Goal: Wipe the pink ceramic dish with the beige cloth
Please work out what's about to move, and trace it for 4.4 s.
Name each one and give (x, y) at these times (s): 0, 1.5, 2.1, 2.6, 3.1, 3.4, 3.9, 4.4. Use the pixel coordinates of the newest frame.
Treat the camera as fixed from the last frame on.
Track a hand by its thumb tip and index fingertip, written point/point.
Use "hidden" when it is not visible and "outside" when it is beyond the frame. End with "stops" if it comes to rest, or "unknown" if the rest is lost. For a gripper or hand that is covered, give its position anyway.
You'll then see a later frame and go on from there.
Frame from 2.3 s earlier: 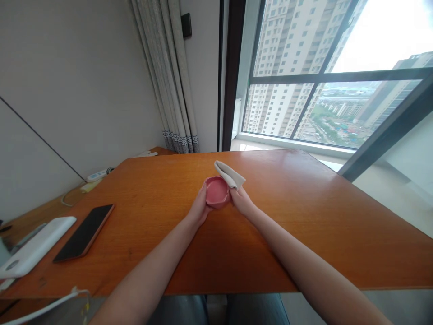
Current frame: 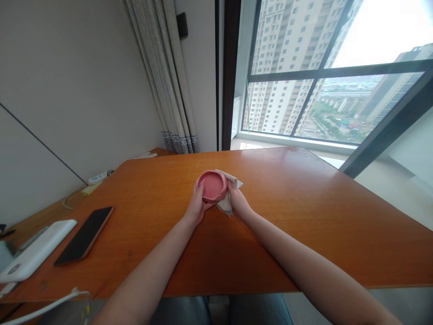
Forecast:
pink ceramic dish: (212, 186) (217, 190) (213, 189) (217, 192) (201, 183) (217, 195) (277, 173) (278, 176)
beige cloth: (228, 192) hidden (227, 201) (230, 202) (218, 206) (220, 214) (220, 201) (219, 200)
left hand: (205, 182)/(205, 180) (206, 185)/(207, 183) (203, 184)/(207, 183) (210, 186)/(208, 182) (190, 182)/(192, 177) (208, 185)/(211, 181) (229, 224)/(228, 210) (223, 211)/(225, 212)

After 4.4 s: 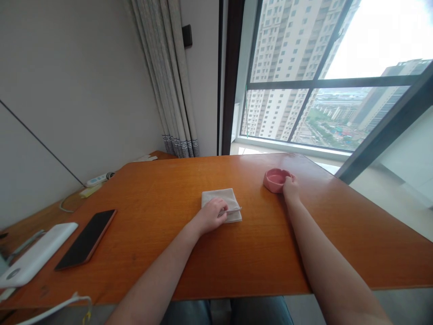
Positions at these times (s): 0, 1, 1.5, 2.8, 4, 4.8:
beige cloth: (222, 204) (208, 194) (214, 199) stops
left hand: (226, 214)/(227, 215) (186, 191)/(182, 186) (222, 206)/(221, 196) (187, 195)/(185, 192) (186, 191)/(188, 189) (192, 192)/(191, 189)
right hand: (288, 177)/(286, 173) (223, 207)/(223, 196) (229, 200)/(231, 194) (242, 196)/(239, 190) (241, 197)/(242, 193) (231, 197)/(230, 194)

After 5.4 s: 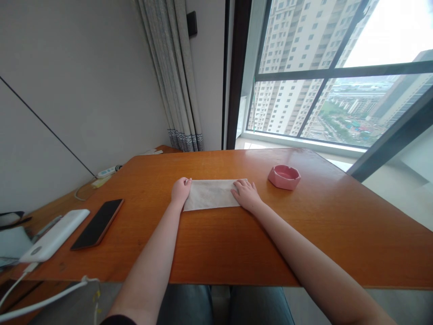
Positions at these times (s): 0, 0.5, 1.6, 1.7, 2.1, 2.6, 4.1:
beige cloth: (214, 194) (217, 193) (210, 188) (211, 188) (221, 189) (222, 188) (314, 214)
left hand: (191, 179)/(191, 185) (212, 190)/(211, 182) (185, 182)/(179, 177) (187, 183)/(184, 177) (222, 198)/(227, 188) (221, 195)/(227, 189) (224, 197)/(227, 196)
right hand: (233, 189)/(233, 186) (224, 193)/(228, 183) (233, 191)/(234, 184) (233, 191)/(234, 184) (234, 193)/(234, 185) (237, 190)/(234, 184) (231, 202)/(227, 185)

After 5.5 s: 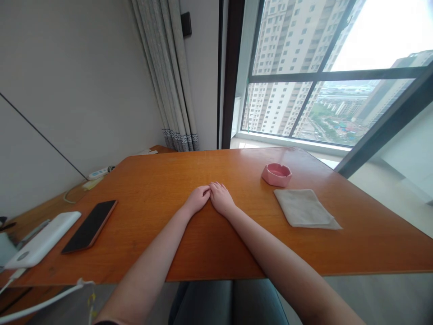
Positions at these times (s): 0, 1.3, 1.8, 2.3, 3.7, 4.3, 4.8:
pink ceramic dish: (277, 174) (211, 183) (138, 186) stops
beige cloth: (304, 209) (304, 209) (304, 209) hidden (120, 227) stops
left hand: (211, 191)/(216, 191) (215, 198)/(211, 194) (150, 192)/(142, 188) (156, 186)/(152, 178) (214, 191)/(217, 190) (215, 193)/(221, 191) (216, 194)/(222, 191)
right hand: (211, 191)/(207, 189) (221, 195)/(218, 186) (235, 181)/(232, 173) unknown

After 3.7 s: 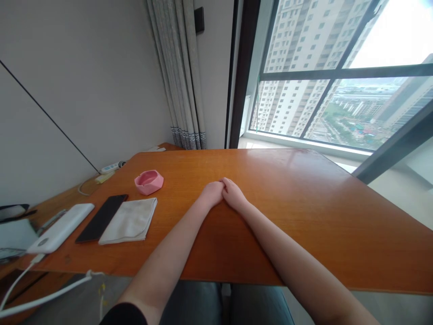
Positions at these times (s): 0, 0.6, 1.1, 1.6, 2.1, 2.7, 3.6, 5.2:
pink ceramic dish: (149, 182) (149, 182) (149, 182) (150, 181) (201, 174) (227, 189) (227, 190) hidden
beige cloth: (130, 221) (130, 221) (130, 221) (130, 221) (130, 221) (130, 221) (162, 219) (229, 186)
left hand: (222, 190)/(226, 189) (223, 192)/(229, 190) (224, 193)/(230, 190) (159, 180)/(151, 177) (205, 184)/(200, 184) (232, 203)/(229, 200) (162, 213)/(168, 202) unknown
right hand: (224, 188)/(216, 184) (223, 189)/(219, 188) (222, 189)/(218, 187) (236, 172)/(231, 174) (249, 167)/(240, 169) (233, 179)/(229, 175) (233, 180)/(230, 176) (225, 204)/(226, 196)

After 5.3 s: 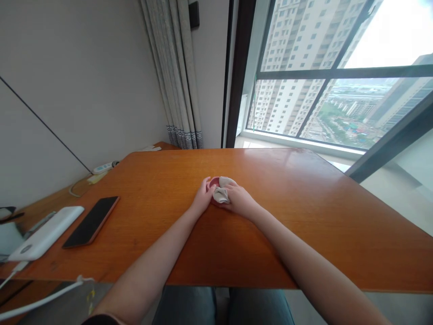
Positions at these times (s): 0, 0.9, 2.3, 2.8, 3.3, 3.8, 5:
right hand: (219, 205)/(219, 198) (217, 198)/(216, 198) (218, 194)/(214, 193) stops

